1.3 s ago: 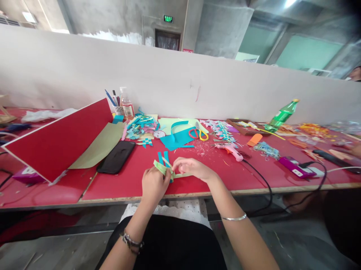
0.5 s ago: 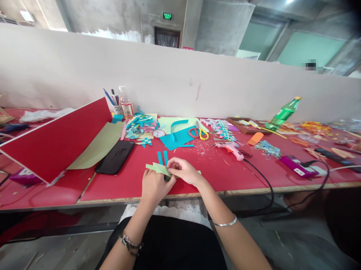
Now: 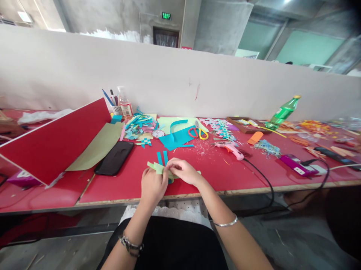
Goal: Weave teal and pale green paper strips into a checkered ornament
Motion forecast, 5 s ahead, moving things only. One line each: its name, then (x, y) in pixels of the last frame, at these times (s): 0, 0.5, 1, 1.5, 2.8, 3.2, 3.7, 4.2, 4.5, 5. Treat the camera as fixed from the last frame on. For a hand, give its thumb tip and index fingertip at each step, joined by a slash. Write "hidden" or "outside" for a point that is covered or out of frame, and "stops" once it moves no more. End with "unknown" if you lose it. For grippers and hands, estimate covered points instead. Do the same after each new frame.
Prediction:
teal and pale green paper weave: (164, 170) (168, 173) (167, 173) (168, 173) (168, 172) (168, 172) (168, 173) (170, 173) (171, 176) (172, 176)
long teal paper strip: (186, 146) (186, 146) (185, 146) (186, 138) (186, 138) (186, 152) (183, 181) (182, 194) (182, 195) (186, 192)
left hand: (165, 168)/(165, 174) (164, 168)/(164, 175) (165, 168)/(164, 175) (164, 168)/(163, 175) (165, 168)/(163, 176) (164, 168)/(163, 176) (165, 168)/(163, 177) (176, 176)/(170, 175) (167, 183)/(170, 177) (165, 186)/(170, 180)
right hand: (170, 169)/(166, 171) (188, 147)/(185, 145) (188, 148)/(187, 147) (186, 141)/(189, 149) (186, 144)/(185, 143) (187, 166)/(183, 166) (183, 184)/(176, 183) (183, 190)/(174, 189) (182, 191)/(175, 190) (185, 188)/(176, 188)

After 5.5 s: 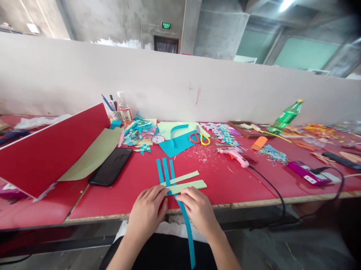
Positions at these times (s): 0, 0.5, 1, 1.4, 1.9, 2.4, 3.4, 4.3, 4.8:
long teal paper strip: (184, 211) (185, 207) (183, 206) (182, 209) (184, 208) (179, 205) (178, 209) (182, 208) (182, 209)
left hand: (165, 198)/(170, 190) (167, 185)/(167, 173) (169, 187)/(171, 181) (170, 189)/(171, 179) (170, 189)/(172, 181) (171, 191)/(170, 177) (166, 192)/(168, 182) (166, 191)/(172, 190) (169, 188)/(171, 190)
right hand: (185, 198)/(176, 201) (185, 197)/(177, 198) (183, 195)/(175, 196) (182, 195)/(176, 198) (183, 195)/(176, 199) (177, 190)/(173, 177) (178, 192)/(175, 182) (187, 187)/(183, 181) (193, 183)/(190, 182)

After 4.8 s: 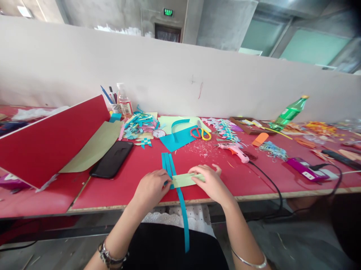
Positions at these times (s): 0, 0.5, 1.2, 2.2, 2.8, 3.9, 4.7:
left hand: (169, 182)/(171, 184) (164, 181)/(170, 183) (167, 182)/(171, 183) (174, 185)/(170, 184) (170, 178)/(167, 184) (170, 177)/(166, 185) (169, 172)/(165, 182)
right hand: (193, 177)/(190, 175) (198, 170)/(192, 173) (190, 180)/(190, 185) (193, 175)/(191, 181) (191, 177)/(186, 171) (194, 163)/(190, 163) (193, 182)/(182, 176)

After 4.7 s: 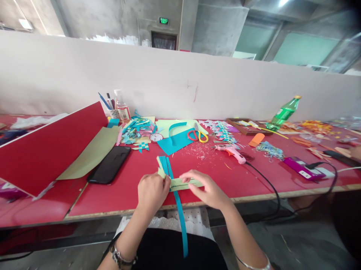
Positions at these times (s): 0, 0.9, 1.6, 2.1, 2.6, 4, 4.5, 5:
long teal paper strip: (179, 204) (178, 190) (172, 182) (170, 173) stops
left hand: (166, 175)/(162, 185) (163, 178)/(161, 185) (169, 181)/(165, 186) (166, 191)/(169, 188) (166, 192)/(169, 188) (167, 191)/(169, 184) (168, 192)/(171, 192) (170, 193)/(171, 189)
right hand: (189, 185)/(179, 179) (177, 187)/(176, 193) (177, 194)/(171, 188) (175, 192)/(173, 188) (177, 190)/(173, 187) (174, 192)/(171, 183) (176, 191)/(174, 184) (180, 190)/(175, 183)

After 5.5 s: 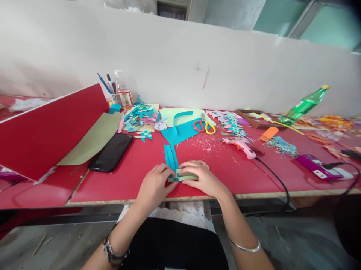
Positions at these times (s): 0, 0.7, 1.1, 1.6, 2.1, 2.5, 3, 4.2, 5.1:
pink hot glue gun: (242, 146) (242, 146) (242, 146) (242, 146) (242, 146) (242, 146) (242, 146) (243, 144) (204, 164)
left hand: (175, 181)/(175, 179) (175, 180)/(176, 177) (171, 179)/(178, 179) (182, 181)/(179, 177) (181, 179)/(182, 171) (181, 179)/(183, 172) (183, 175)/(179, 176) (173, 168)/(170, 179) (172, 166)/(172, 177)
right hand: (183, 180)/(179, 177) (180, 181)/(180, 178) (185, 181)/(184, 175) (192, 179)/(191, 176) (190, 179)/(190, 177) (189, 179)/(190, 177) (192, 170)/(189, 172) (242, 151)/(243, 149) (208, 177)/(213, 163)

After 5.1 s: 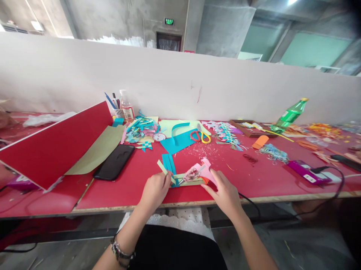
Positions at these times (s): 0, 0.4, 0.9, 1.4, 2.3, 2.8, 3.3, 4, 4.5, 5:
pink hot glue gun: (200, 171) (200, 171) (199, 171) (203, 171) (219, 172) (228, 172) (235, 172) (239, 165) stops
left hand: (171, 173)/(171, 184) (170, 172)/(171, 184) (170, 173)/(172, 183) (170, 173)/(171, 185) (170, 174)/(171, 185) (169, 173)/(173, 180) (169, 173)/(173, 178) (170, 187)/(174, 186) stops
right hand: (204, 183)/(208, 170) (204, 183)/(207, 170) (205, 182)/(206, 170) (210, 181)/(211, 170) (226, 182)/(226, 172) (235, 183)/(235, 173) (244, 183)/(245, 173) (211, 180)/(206, 172) (187, 192)/(179, 185) (190, 191)/(184, 185)

